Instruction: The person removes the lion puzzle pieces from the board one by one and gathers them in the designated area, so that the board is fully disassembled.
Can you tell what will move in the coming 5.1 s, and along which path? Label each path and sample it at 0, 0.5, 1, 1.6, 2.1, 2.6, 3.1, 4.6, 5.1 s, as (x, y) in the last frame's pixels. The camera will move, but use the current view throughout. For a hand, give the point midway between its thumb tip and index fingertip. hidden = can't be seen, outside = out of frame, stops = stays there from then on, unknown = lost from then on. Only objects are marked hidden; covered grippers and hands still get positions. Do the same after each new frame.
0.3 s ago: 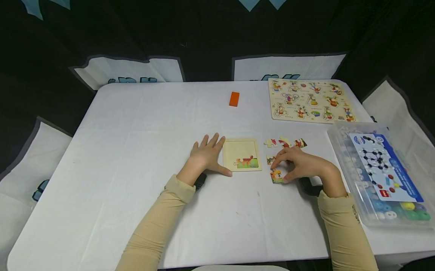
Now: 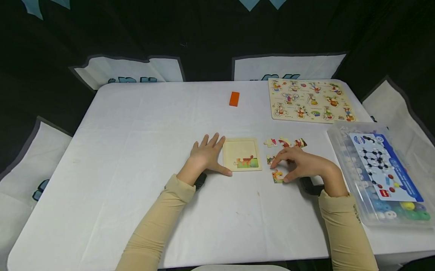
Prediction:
orange and green edge jigsaw piece: (241, 163) (241, 163) (242, 162) (241, 162) (241, 162) (270, 156) (289, 166) (294, 176) (294, 176)
right hand: (271, 174) (249, 161) (236, 163) (235, 165) (236, 163) (263, 158) (280, 166) (249, 161) (248, 164)

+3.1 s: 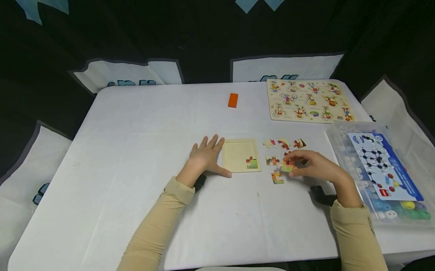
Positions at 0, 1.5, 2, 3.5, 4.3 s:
orange and green edge jigsaw piece: (287, 166) (293, 176) stops
green and red corner jigsaw piece: (251, 163) (251, 163) (253, 162) (274, 157) hidden
right hand: (279, 167) (248, 162) (247, 165) (269, 158) unknown

